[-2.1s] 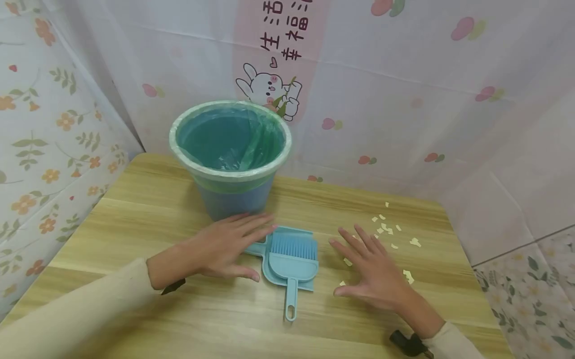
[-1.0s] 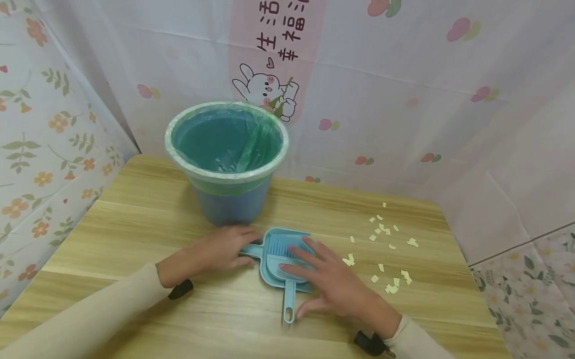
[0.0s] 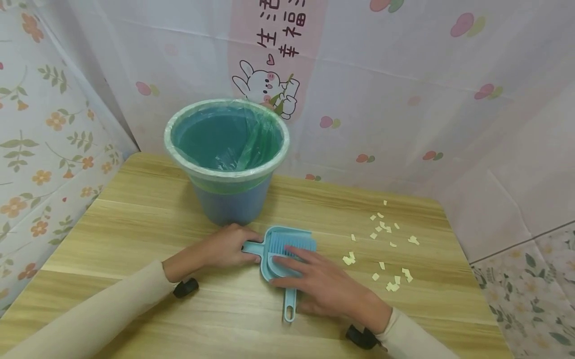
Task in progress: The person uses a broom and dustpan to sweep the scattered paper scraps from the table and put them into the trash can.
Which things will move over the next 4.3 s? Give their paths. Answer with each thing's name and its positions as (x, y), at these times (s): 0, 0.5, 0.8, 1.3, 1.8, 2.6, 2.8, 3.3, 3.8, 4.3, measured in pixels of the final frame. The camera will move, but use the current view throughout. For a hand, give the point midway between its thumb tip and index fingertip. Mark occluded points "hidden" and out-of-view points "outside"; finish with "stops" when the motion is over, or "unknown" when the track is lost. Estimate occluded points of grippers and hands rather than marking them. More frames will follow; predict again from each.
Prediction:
light blue hand brush: (291, 258) (291, 257) (291, 257) (292, 257) (291, 257) (303, 239) (317, 233) (335, 245) (335, 249) (337, 250)
right hand: (285, 299) (286, 289) (288, 291) (288, 293) (289, 290) (313, 249) (325, 239) (341, 239) (343, 241) (342, 244)

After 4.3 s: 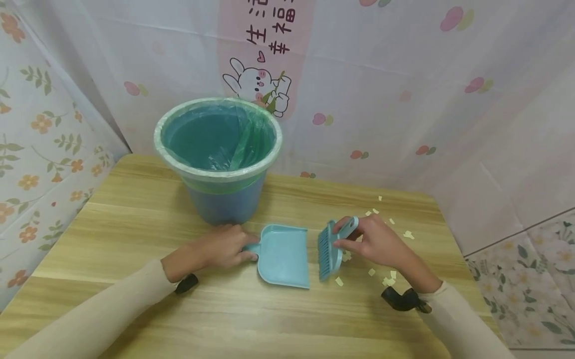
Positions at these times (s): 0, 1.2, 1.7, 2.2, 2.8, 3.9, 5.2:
light blue hand brush: (332, 247) (336, 247) (353, 241) (367, 239) (358, 254) (348, 258) (343, 230)
right hand: (337, 241) (346, 237) (366, 230) (374, 228) (359, 238) (361, 243) (349, 236)

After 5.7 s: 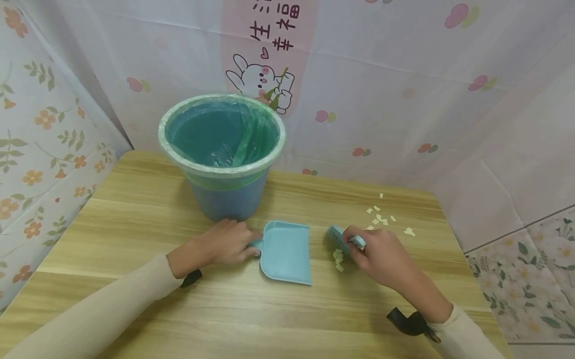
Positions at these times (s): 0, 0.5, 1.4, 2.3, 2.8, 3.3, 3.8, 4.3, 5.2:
light blue hand brush: (342, 239) (356, 254) (353, 237) (335, 250) (318, 247) (305, 244) (292, 239) (314, 236) (345, 244)
small bunch of yellow paper scraps: (338, 258) (336, 254) (336, 254) (329, 254) (310, 252) (297, 245) (279, 247) stops
right hand: (350, 245) (362, 242) (360, 227) (337, 239) (323, 236) (311, 231) (299, 226) (327, 223) (359, 229)

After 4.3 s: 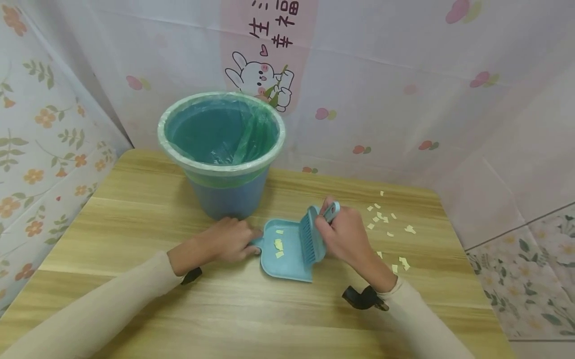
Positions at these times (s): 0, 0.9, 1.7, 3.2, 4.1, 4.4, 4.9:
light blue plastic dustpan: (284, 249) (283, 250) (283, 249) (287, 243) (297, 230) (305, 220) (304, 187)
light blue hand brush: (314, 234) (345, 242) stops
small bunch of yellow paper scraps: (279, 244) (279, 244) (279, 244) (282, 239) (291, 226) (297, 215) (294, 184)
left hand: (259, 248) (259, 248) (259, 249) (259, 243) (262, 230) (266, 221) (261, 191)
right hand: (327, 221) (359, 227) (356, 224) stops

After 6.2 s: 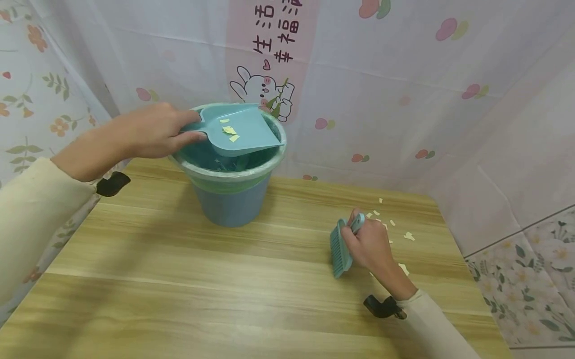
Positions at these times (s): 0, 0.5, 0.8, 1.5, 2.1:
light blue plastic dustpan: (237, 129) (225, 130) (226, 129) stops
small bunch of yellow paper scraps: (229, 131) (218, 130) (233, 159) hidden hidden
left hand: (202, 135) (195, 133) (195, 126) (186, 128) (186, 131)

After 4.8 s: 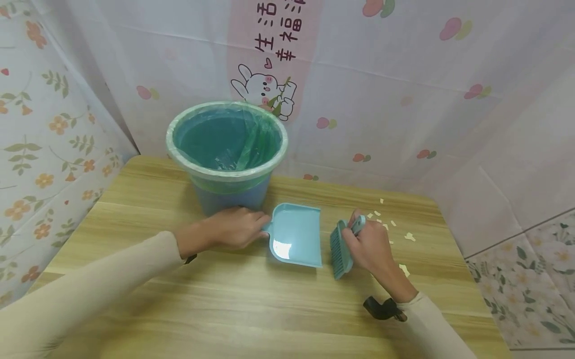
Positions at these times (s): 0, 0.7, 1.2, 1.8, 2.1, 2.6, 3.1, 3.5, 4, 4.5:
light blue hand brush: (342, 246) (342, 247) (343, 247) (343, 246) (356, 243) (398, 252) (413, 268) (390, 261) (369, 249) (380, 247)
bunch of yellow paper scraps: (404, 270) (404, 270) (404, 270) (404, 270) (404, 270) (404, 270) (391, 271) (377, 267) (359, 253) (356, 250)
left hand: (268, 231) (272, 241) stops
right hand: (354, 231) (353, 231) (354, 231) (355, 231) (368, 230) (410, 237) (416, 247) (396, 242) (379, 230) (389, 231)

